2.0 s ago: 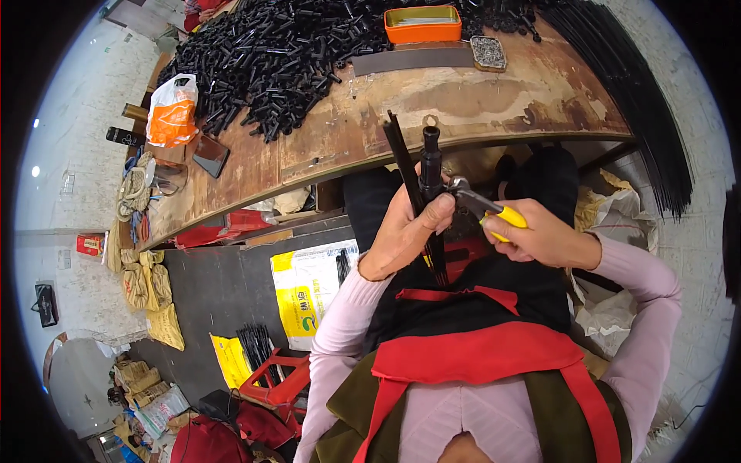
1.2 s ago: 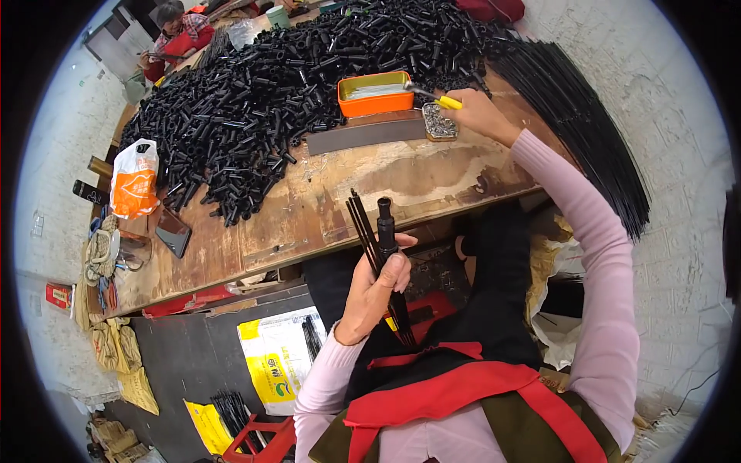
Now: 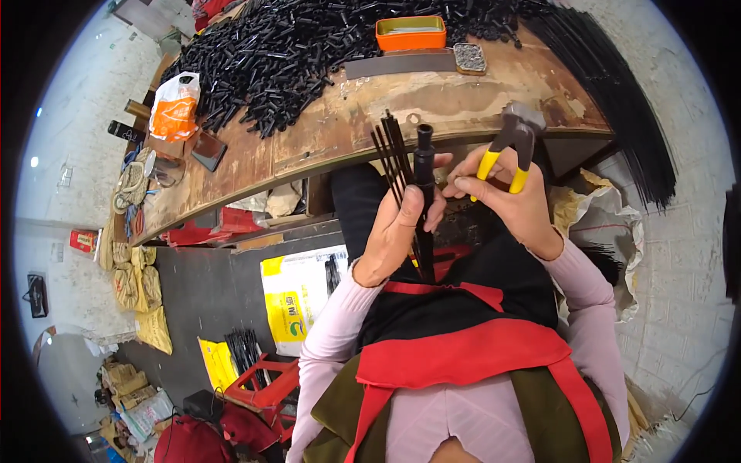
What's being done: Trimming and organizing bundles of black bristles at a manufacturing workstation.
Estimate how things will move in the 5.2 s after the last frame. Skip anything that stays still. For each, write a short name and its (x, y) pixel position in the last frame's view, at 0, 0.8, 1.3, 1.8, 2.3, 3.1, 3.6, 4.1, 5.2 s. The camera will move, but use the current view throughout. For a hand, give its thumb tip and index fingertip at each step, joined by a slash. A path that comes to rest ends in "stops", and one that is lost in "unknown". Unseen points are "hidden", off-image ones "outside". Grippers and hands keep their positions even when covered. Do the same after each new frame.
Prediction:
yellow-handled cutting pliers: (509, 148) (483, 173) (472, 168) (469, 168) (444, 179) (469, 208) (484, 205) (487, 188) (498, 98)
black rod bundle with plastic sleeve: (413, 199) (413, 196) (406, 195) (401, 196) (397, 195) (399, 196) (408, 195) (413, 188) (547, 191)
left hand: (415, 185)/(443, 162) (417, 189)/(451, 173) (409, 185)/(442, 171) (401, 188)/(439, 174) (400, 183)/(429, 168) (398, 180)/(437, 184) (408, 180)/(440, 182) (414, 172)/(448, 176) (403, 171)/(438, 164)
right hand: (462, 186)/(464, 170) (451, 192)/(453, 168) (445, 185)/(448, 166) (441, 189)/(445, 167) (436, 186)/(433, 160) (477, 225)/(477, 227) (481, 218)/(497, 235) (502, 210)/(500, 207) (654, 200)/(653, 188)

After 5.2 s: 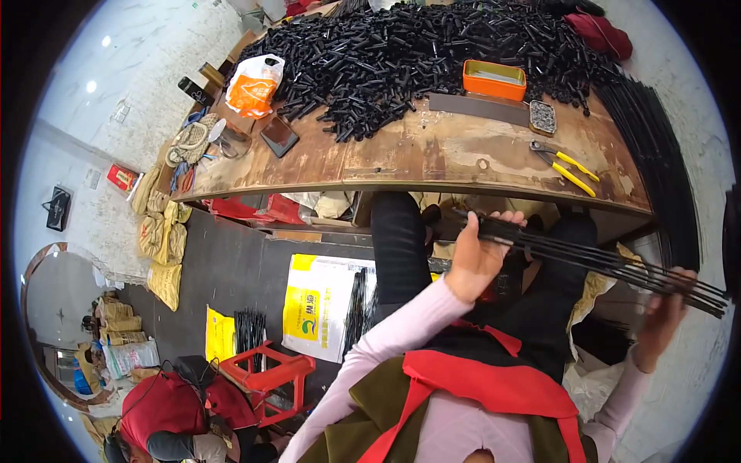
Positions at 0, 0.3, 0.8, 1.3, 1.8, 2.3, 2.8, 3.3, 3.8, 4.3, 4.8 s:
black rod bundle with plastic sleeve: (585, 258) (516, 264) (487, 253) (483, 254) (454, 227) (446, 224) (486, 239) (508, 263) (523, 269) (545, 272) (538, 242)
black plastic notched cap: hidden hidden hidden hidden hidden (414, 99) (510, 196) (542, 225) (550, 234) (579, 247) (537, 197)
left hand: (462, 209)/(496, 210) (478, 251)/(486, 262) (480, 246)/(484, 236) (474, 258)/(474, 252) (454, 230)/(446, 229) (449, 226)/(441, 227) (500, 233)/(512, 209) (531, 246)/(538, 230) (538, 241)/(543, 229) (564, 252)/(569, 251) (549, 219)/(538, 193)
right hand: (674, 286)/(676, 274) (515, 273)/(529, 272) (499, 259)/(501, 247) (492, 256)/(500, 244) (431, 106)/(425, 99) (419, 106)/(419, 100) (523, 204)/(519, 191) (554, 233)/(552, 223) (558, 243)/(571, 229) (579, 264)/(593, 246) (542, 235)/(536, 220)

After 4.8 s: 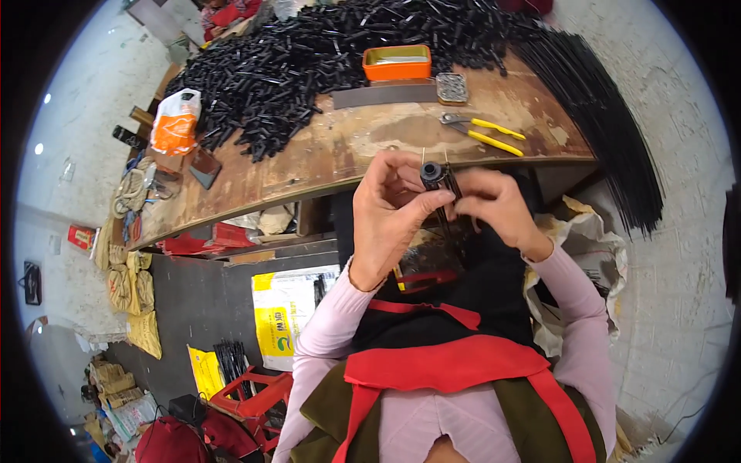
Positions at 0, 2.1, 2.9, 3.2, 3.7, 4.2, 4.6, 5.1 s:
yellow-handled cutting pliers: (482, 132) (430, 188) (442, 253) (457, 278) (444, 247) (433, 225) (436, 237) (450, 142)
black rod bundle with plastic sleeve: (449, 220) (352, 215) (383, 265) (391, 260) (386, 250) (381, 240) (380, 243) (359, 213)
black plastic notched cap: (432, 174) (336, 185) (377, 247) (386, 243) (381, 227) (375, 215) (375, 219) (351, 191)
left hand: (451, 193)/(432, 169) (367, 193)/(370, 175) (400, 264)/(412, 233) (401, 260)/(420, 233) (403, 245)/(420, 218) (392, 231)/(404, 206) (390, 233)/(384, 224) (358, 191)/(374, 175)
right hand: (457, 210)/(447, 196) (433, 193)/(420, 162) (453, 287)/(444, 247) (464, 308)/(453, 282) (466, 270)/(459, 235) (453, 239)/(449, 209) (440, 249)/(443, 260) (462, 145)/(458, 131)

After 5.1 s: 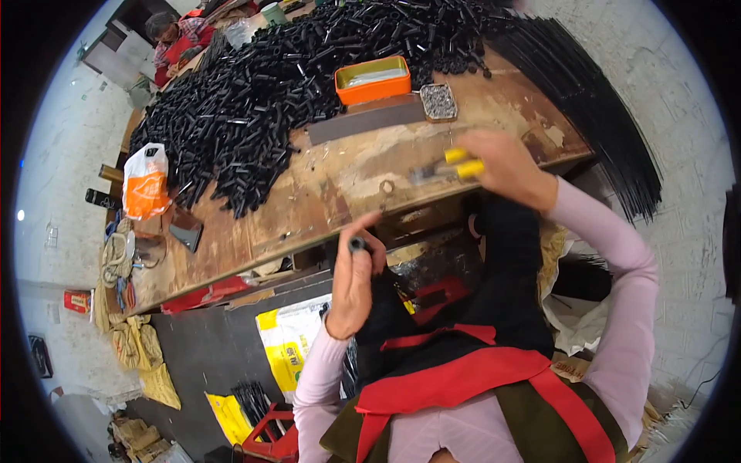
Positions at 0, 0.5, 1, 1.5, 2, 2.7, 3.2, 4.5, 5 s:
yellow-handled cutting pliers: (452, 166) (436, 93) (486, 146) (514, 227) (522, 282) (478, 291) (439, 275) (535, 120) (515, 113)
black rod bundle with plastic sleeve: (370, 269) (395, 242) (412, 284) (428, 298) (440, 304) (413, 292) (388, 283) hidden (344, 354)
black plastic notched cap: (358, 245) (393, 226) (413, 265) (427, 279) (441, 280) (412, 268) (382, 254) hidden hidden
left hand: (367, 247)/(378, 221) (400, 229)/(412, 215) (418, 273)/(431, 235) (435, 292)/(443, 245) (442, 297)/(462, 254) (416, 278)/(432, 233) (377, 267)/(408, 254) unknown
right hand: (465, 167)/(459, 153) (452, 98)/(448, 91) (470, 156)/(463, 158) (471, 259)/(469, 247) (470, 279)/(470, 269) (441, 270)/(439, 263) (455, 285)/(444, 272) (528, 124)/(529, 112) (529, 124)/(526, 107)

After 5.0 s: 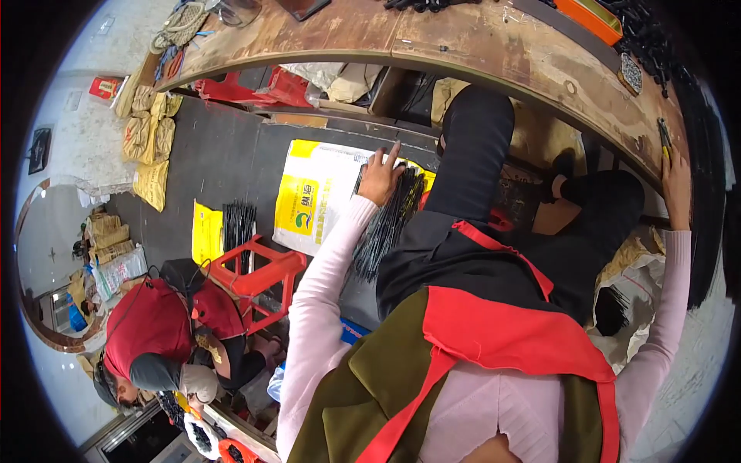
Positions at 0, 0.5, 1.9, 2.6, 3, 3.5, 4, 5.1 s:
yellow-handled cutting pliers: (665, 139) (658, 154) (664, 165) stops
bundle of thin black rods: hidden hidden (705, 153) hidden hidden hidden outside (629, 64)
left hand: (399, 163)/(395, 149) (499, 161)/(519, 156) (529, 228)/(544, 225) (580, 221)/(591, 220) (696, 125)/(692, 149) (611, 19)/(612, 34) outside (600, 40)/(611, 62)
right hand: (664, 156)/(669, 144) (669, 165)/(668, 159) (707, 171)/(703, 175) unknown

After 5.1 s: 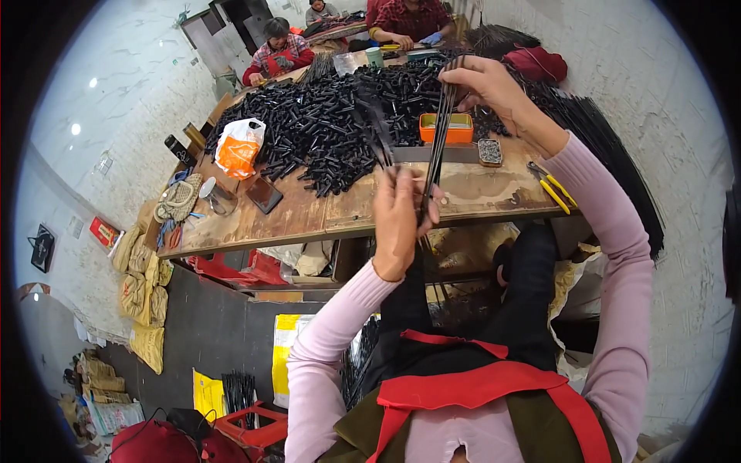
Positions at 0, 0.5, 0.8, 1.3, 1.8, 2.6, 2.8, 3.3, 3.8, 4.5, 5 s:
bundle of thin black rods: (433, 168) (453, 153) (462, 178) (457, 179) (464, 183) (445, 212) (436, 192) (442, 175) (449, 173) (446, 167) (439, 169)
left hand: (406, 172)/(423, 176) (446, 189)/(463, 189) (458, 191)/(480, 191) (461, 177)/(475, 178) (456, 173)/(479, 180) (424, 163)/(452, 173) (411, 148)/(422, 148) (446, 184)/(450, 169) (463, 212)/(469, 177) (459, 178)/(455, 149) (442, 164)/(445, 152)
right hand: (441, 76)/(441, 85) (446, 57)/(422, 61) (453, 74)/(429, 79) (459, 99)/(436, 101) (463, 119)/(437, 125) (450, 259)/(441, 255) (436, 220)/(428, 217) (446, 225)/(437, 200) (448, 127)/(447, 126) (446, 120)/(447, 118) (485, 161)/(455, 142)

